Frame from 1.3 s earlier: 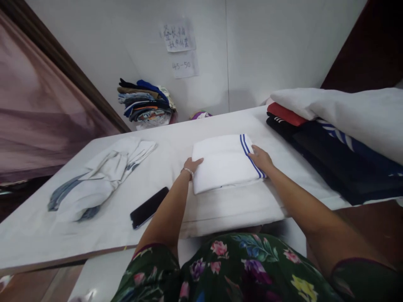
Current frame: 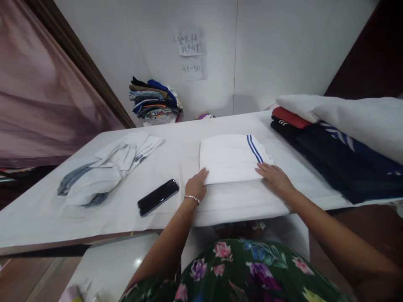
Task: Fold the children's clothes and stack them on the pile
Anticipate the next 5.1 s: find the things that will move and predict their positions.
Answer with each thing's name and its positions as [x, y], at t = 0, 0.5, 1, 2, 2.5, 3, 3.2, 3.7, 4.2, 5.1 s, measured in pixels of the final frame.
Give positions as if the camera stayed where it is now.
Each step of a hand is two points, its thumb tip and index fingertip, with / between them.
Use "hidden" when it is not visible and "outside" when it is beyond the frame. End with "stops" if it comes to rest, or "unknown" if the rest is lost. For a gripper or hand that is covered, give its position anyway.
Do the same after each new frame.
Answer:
left hand: [202, 186]/[209, 172] [218, 165]/[213, 155] [217, 168]/[212, 157] [212, 139]/[209, 139] [209, 142]/[207, 144] [210, 143]/[207, 140] [221, 151]/[217, 147] [212, 153]/[208, 150] unknown
right hand: [269, 178]/[255, 171] [242, 174]/[241, 164] [229, 144]/[231, 137] [236, 137]/[237, 136] [240, 140]/[243, 142] [244, 136]/[248, 136] [241, 150]/[241, 144] [248, 152]/[247, 148] [269, 162]/[271, 158] [245, 173]/[245, 162]

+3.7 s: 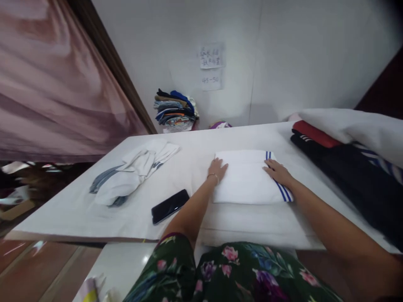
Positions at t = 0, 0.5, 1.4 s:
right hand: [264, 167]/[264, 162] [289, 182]/[291, 176] [261, 191]/[261, 179]

